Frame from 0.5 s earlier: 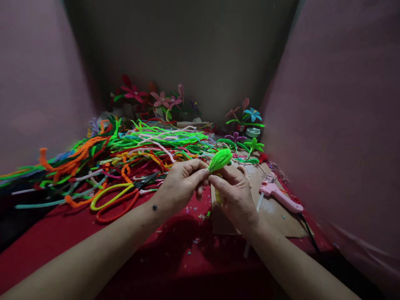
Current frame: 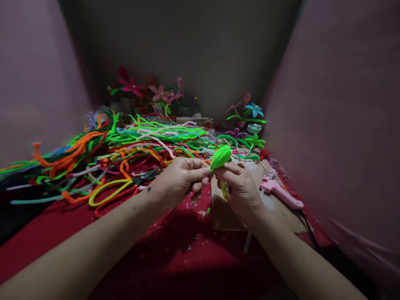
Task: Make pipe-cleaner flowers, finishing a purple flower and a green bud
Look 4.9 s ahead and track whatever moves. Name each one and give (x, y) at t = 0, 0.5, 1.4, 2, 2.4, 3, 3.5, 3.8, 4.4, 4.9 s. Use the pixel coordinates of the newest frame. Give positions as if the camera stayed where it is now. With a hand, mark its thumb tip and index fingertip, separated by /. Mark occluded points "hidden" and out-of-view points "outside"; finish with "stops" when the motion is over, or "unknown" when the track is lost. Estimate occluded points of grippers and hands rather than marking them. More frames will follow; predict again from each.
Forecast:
green pipe-cleaner bud on wire stem: (220, 157) (222, 157) (223, 155) (222, 152) (222, 152) (229, 156) stops
yellow-green floral tape roll: (224, 190) (223, 188) (225, 189) (222, 186) (222, 186) (224, 189) (220, 185) (223, 185) (222, 185) (232, 187)
right hand: (215, 172)/(216, 173) (215, 170)/(221, 173) (218, 169)/(219, 175) (214, 166)/(216, 168) (216, 165)/(216, 168) (218, 171)/(219, 172) (215, 166)/(217, 162) (215, 168)/(216, 171) (215, 167)/(215, 162) (219, 171)/(216, 166)

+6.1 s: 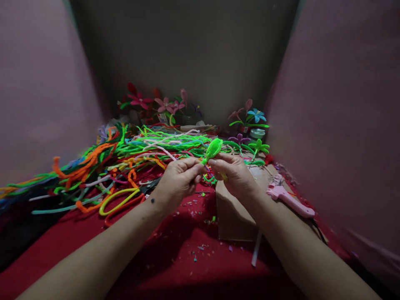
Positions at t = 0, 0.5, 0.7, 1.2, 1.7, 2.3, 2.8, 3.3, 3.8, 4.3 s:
green pipe-cleaner bud on wire stem: (213, 150) (220, 151) (218, 153) stops
yellow-green floral tape roll: (221, 175) (222, 181) (220, 182) (220, 187) (220, 183) (219, 182) (216, 182) stops
left hand: (206, 165)/(201, 176) (210, 171)/(214, 179) (211, 172)/(206, 184) (210, 176)/(211, 184) (210, 173)/(208, 183) (210, 172)/(212, 181) (209, 169)/(205, 181) (209, 174)/(208, 179) (206, 173)/(203, 184) (207, 174)/(207, 181)
right hand: (210, 164)/(208, 160) (213, 166)/(216, 166) (210, 168)/(210, 165) (212, 170)/(211, 172) (209, 167)/(210, 164) (212, 169)/(210, 166) (207, 169)/(206, 164) (210, 170)/(211, 168) (206, 170)/(207, 166) (208, 173)/(205, 167)

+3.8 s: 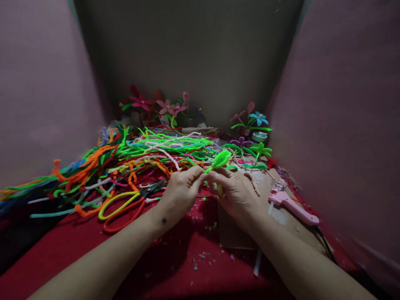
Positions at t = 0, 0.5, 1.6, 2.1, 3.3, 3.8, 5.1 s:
left hand: (207, 178)/(204, 189) (209, 179)/(209, 187) (211, 179)/(208, 188) (208, 176)/(205, 188) (205, 180)/(207, 183) (211, 176)/(209, 182) (207, 182)/(204, 190)

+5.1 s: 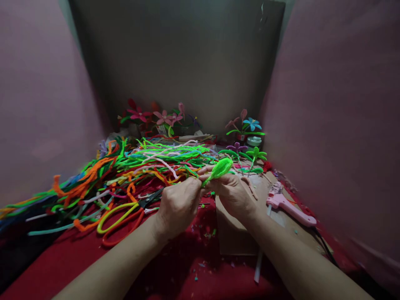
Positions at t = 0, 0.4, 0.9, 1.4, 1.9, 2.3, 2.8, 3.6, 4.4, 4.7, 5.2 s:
green pipe-cleaner bud on wire stem: (221, 169) (223, 166) (218, 163) (218, 164) (217, 165) (216, 161) (217, 163) (218, 176) (232, 156) (222, 162) (211, 168)
yellow-green floral tape roll: hidden hidden hidden hidden (215, 194) (217, 192) (219, 191) (223, 190) (221, 191) (220, 191) (211, 195)
left hand: (204, 189)/(202, 197) (205, 185)/(206, 178) (208, 181)/(203, 195) (206, 187)/(207, 194) (203, 184)/(201, 195) (206, 178)/(203, 189) (206, 185)/(207, 193) (188, 168)/(190, 169) (181, 170)/(182, 171) (186, 165)/(184, 171) (180, 186)/(180, 187)
right hand: (210, 182)/(203, 177) (208, 179)/(208, 172) (206, 181)/(205, 179) (209, 183)/(203, 176) (206, 182)/(205, 178) (206, 180)/(204, 176) (208, 181)/(204, 180) (209, 187)/(205, 187) (218, 174)/(214, 172) (218, 178)/(209, 177) (209, 185)/(202, 186)

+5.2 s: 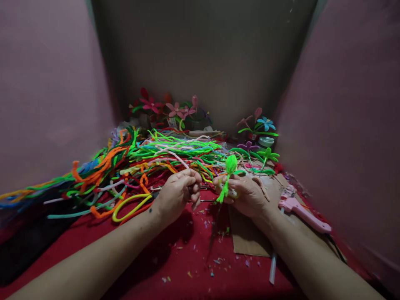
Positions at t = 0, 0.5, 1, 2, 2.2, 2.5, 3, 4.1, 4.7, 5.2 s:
green pipe-cleaner bud on wire stem: (231, 166) (232, 164) (229, 166) (239, 167) (237, 171) (236, 170) stops
left hand: (199, 182)/(199, 182) (206, 192)/(203, 203) (200, 186)/(202, 193) (223, 185)/(223, 194) (222, 190)/(222, 196) (220, 188)/(221, 191) (223, 186)/(224, 196) (217, 192)/(218, 197) (222, 187)/(223, 198) (223, 188)/(226, 200)
right hand: (228, 183)/(220, 183) (228, 179)/(222, 179) (224, 181)/(219, 180) (226, 186)/(223, 179) (223, 188)/(220, 181) (222, 184)/(221, 179) (221, 185)/(217, 183) (222, 183)/(218, 179) (221, 185)/(213, 178) (222, 187)/(217, 181)

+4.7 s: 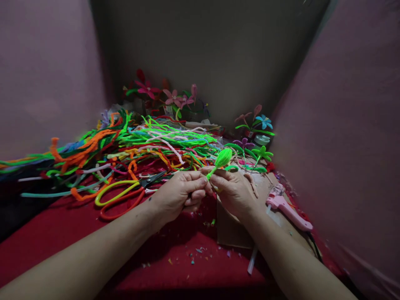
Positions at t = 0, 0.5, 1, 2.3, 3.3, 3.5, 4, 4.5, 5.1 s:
left hand: (211, 179)/(211, 190) (211, 180)/(213, 192) (203, 178)/(199, 190) (207, 179)/(201, 192) (208, 180)/(201, 191) (210, 178)/(203, 188) (210, 185)/(211, 195) (210, 173)/(210, 187) (210, 180)/(206, 193)
right hand: (210, 177)/(202, 169) (211, 179)/(206, 173) (208, 179)/(205, 173) (209, 181)/(208, 175) (208, 182)/(207, 175) (211, 179)/(211, 176) (211, 182)/(209, 177) (214, 174)/(216, 174) (211, 176)/(211, 178)

